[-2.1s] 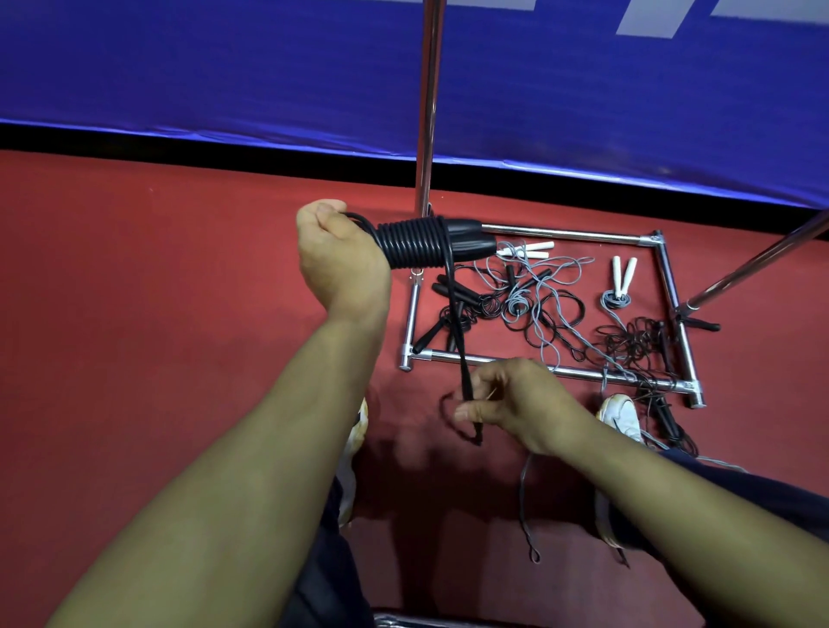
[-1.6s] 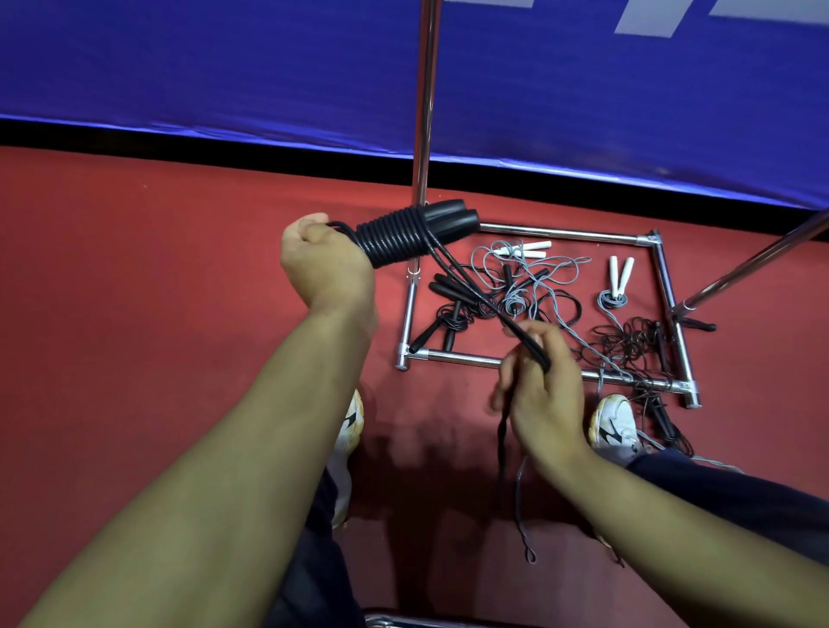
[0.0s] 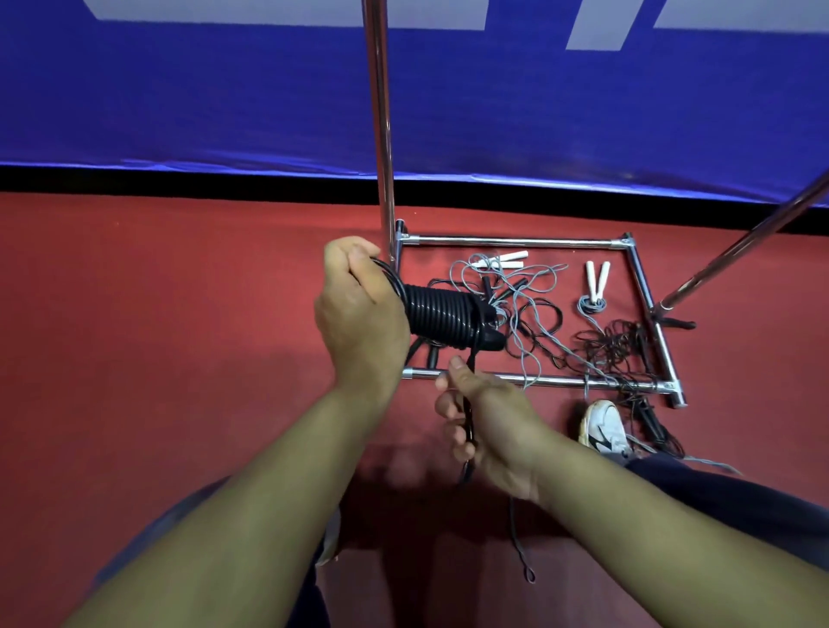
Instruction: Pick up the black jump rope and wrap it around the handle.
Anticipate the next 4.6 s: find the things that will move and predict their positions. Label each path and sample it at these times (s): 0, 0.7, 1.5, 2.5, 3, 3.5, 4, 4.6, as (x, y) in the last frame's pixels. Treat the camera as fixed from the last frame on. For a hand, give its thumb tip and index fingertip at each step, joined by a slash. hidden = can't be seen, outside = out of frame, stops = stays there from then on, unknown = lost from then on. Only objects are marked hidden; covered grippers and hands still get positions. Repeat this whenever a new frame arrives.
black jump rope: (440, 316) (430, 303) (395, 285) (369, 281) (406, 288) (354, 275) (428, 337) (432, 338)
left hand: (347, 255)/(371, 252) (327, 271)/(354, 262) (290, 252)/(314, 245) (268, 262)/(292, 250) (302, 255)/(328, 245) (250, 266)/(270, 251) (363, 264)/(390, 269) (343, 257)/(365, 254)
right hand: (447, 360)/(443, 384) (475, 314)/(452, 337) (433, 398)/(423, 409) (445, 371)/(414, 381) (435, 398)/(460, 402) (439, 382)/(410, 405) (501, 344)/(497, 345) (468, 363)/(455, 340)

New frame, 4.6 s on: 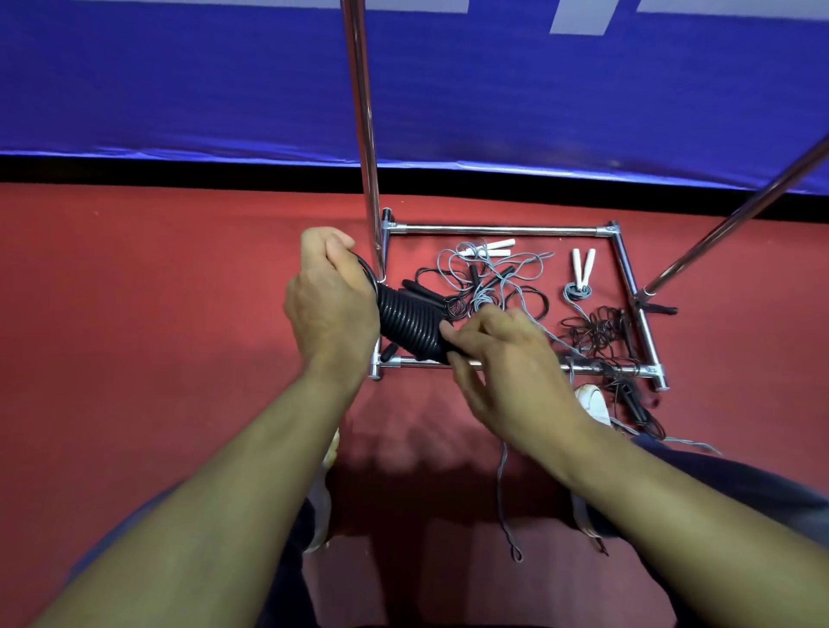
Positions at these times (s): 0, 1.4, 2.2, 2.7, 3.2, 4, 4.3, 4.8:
black jump rope: (413, 322) (391, 278) (383, 284) (369, 274) (403, 291) (425, 347) (421, 344) (429, 334)
left hand: (323, 242)/(345, 239) (277, 239)/(302, 232) (269, 246)/(293, 234) (256, 250)/(278, 239) (314, 256)/(336, 244) (383, 251)/(390, 255) (378, 248)/(385, 250) (369, 251)/(382, 254)
right hand: (450, 347)/(437, 324) (423, 360)/(437, 367) (426, 370)/(422, 388) (431, 355)/(416, 406) (420, 376)/(422, 382) (445, 362)/(447, 354) (441, 349)/(418, 406) (470, 360)/(464, 375)

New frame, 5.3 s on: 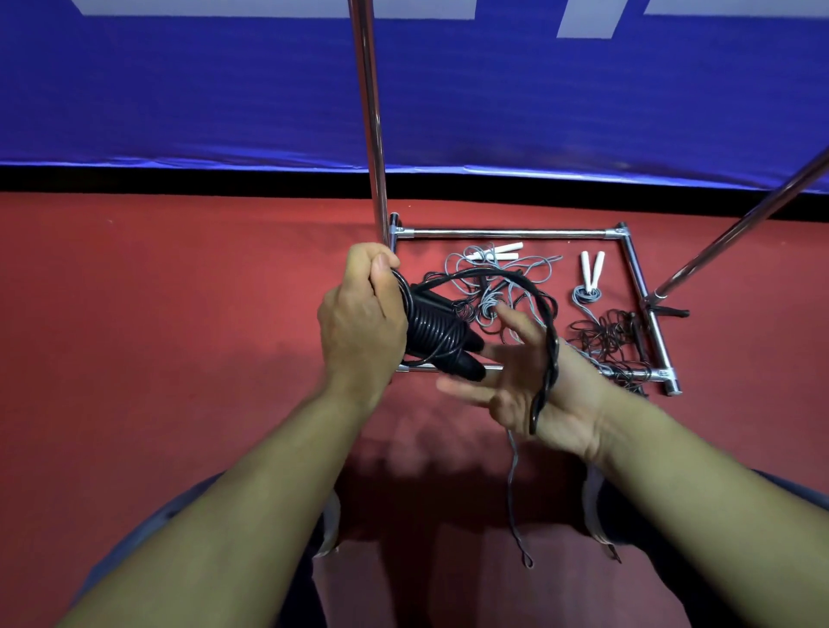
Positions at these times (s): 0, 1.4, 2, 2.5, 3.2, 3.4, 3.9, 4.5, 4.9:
black jump rope: (435, 331) (398, 293) (412, 302) (431, 315) (435, 325) (420, 307) (434, 326) (418, 329) (403, 304)
left hand: (373, 256)/(389, 260) (301, 242)/(327, 239) (316, 261)/(338, 259) (343, 271)/(365, 268) (360, 262)/(381, 264) (336, 257)/(356, 257) (369, 273)/(392, 272) (344, 253)/(360, 252) (307, 257)/(328, 251)
right hand: (492, 311)/(450, 344) (468, 376)/(464, 385) (470, 370)/(430, 345) (429, 354)/(436, 371) (565, 240)/(508, 264) (532, 256)/(491, 279) (467, 360)/(450, 364) (448, 363)/(447, 348) (435, 375)/(410, 382)

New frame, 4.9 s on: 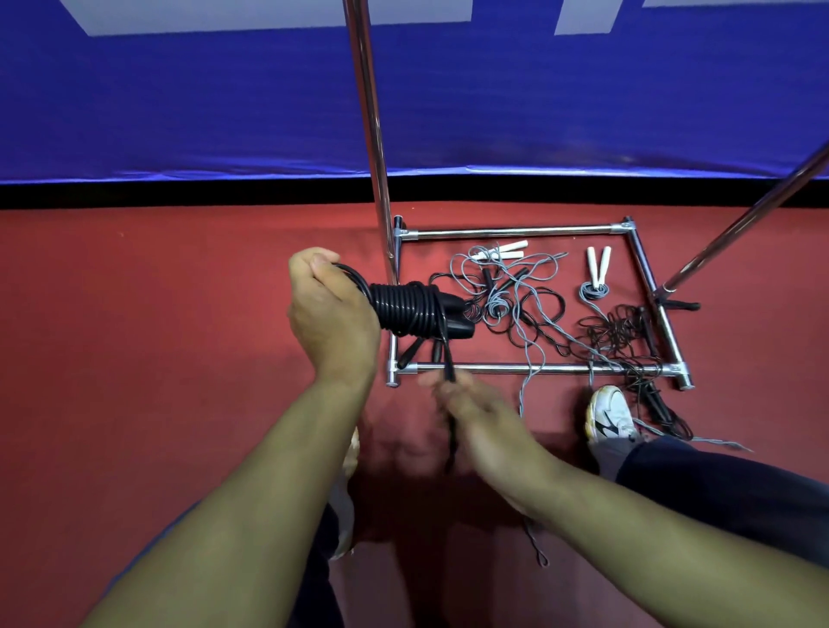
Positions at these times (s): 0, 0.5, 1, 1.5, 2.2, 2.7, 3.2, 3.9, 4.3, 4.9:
black jump rope: (408, 309) (423, 305) (381, 294) (436, 341) (418, 315) (413, 306) (451, 376) (463, 387) (472, 403) (468, 399)
left hand: (312, 266)/(333, 260) (325, 270)/(350, 264) (288, 275)/(309, 263) (364, 264)/(387, 275) (322, 256)/(344, 252) (311, 260)/(336, 254) (414, 287)/(426, 305) (438, 292)/(440, 299) (452, 297)/(470, 336) (456, 285)/(484, 327)
right hand: (443, 378)/(418, 386) (431, 371)/(424, 385) (445, 387)/(412, 396) (519, 318)/(499, 305) (454, 369)/(433, 410) (430, 413)/(462, 411) (485, 366)/(493, 375) (482, 330)/(464, 324) (500, 311)/(491, 287) (480, 323)/(459, 317)

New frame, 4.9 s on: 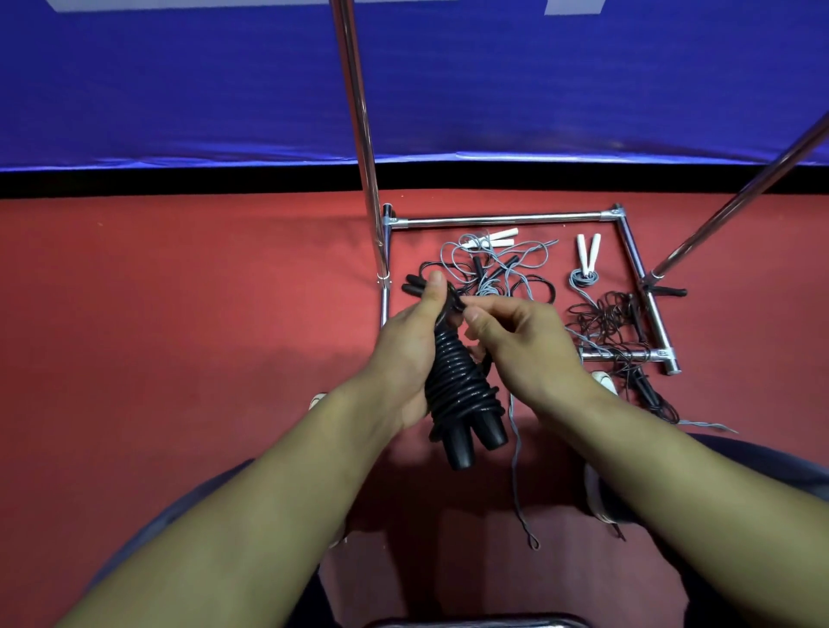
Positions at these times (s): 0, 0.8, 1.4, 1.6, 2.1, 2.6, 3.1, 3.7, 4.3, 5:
black jump rope: (459, 385) (452, 395) (435, 402) (464, 330) (447, 340) hidden hidden hidden hidden hidden
left hand: (445, 269)/(474, 313) (512, 305)/(487, 324) (464, 310)/(452, 307) (483, 319)/(481, 297) (457, 295)/(449, 289) unknown
right hand: (470, 308)/(449, 303) (475, 325)/(481, 306) (455, 305)/(472, 329) (478, 311)/(480, 326) (549, 291)/(576, 301) unknown

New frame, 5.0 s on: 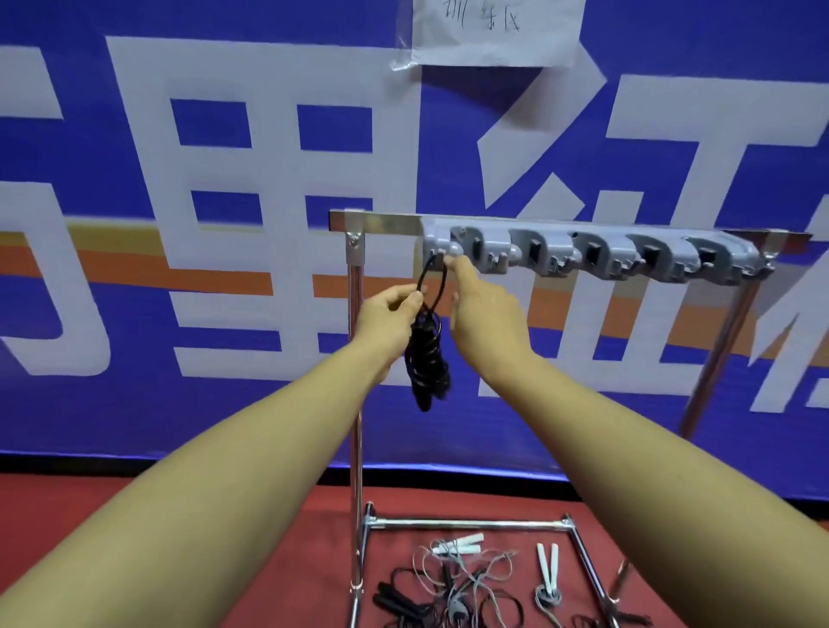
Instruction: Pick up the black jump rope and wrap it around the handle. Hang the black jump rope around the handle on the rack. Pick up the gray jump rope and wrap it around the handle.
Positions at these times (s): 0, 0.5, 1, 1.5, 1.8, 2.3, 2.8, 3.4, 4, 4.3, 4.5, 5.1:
black jump rope: (426, 355) (447, 478) stops
gray jump rope with white handles: (464, 563) (464, 563) (464, 563) (461, 580) (453, 585) (416, 602) outside (444, 603) (457, 625) outside (450, 627) (455, 619)
left hand: (413, 293)/(425, 288) (404, 607)/(425, 596) outside outside outside (428, 535)/(443, 566) outside (450, 591)/(477, 614) outside outside (415, 587)/(424, 606) (427, 595)/outside
right hand: (468, 299)/(453, 267) (478, 608)/(477, 607) outside outside (457, 617)/(456, 617) outside (504, 582)/(495, 599) outside (494, 574)/(480, 581) outside (487, 618)/(476, 608) (502, 621)/outside

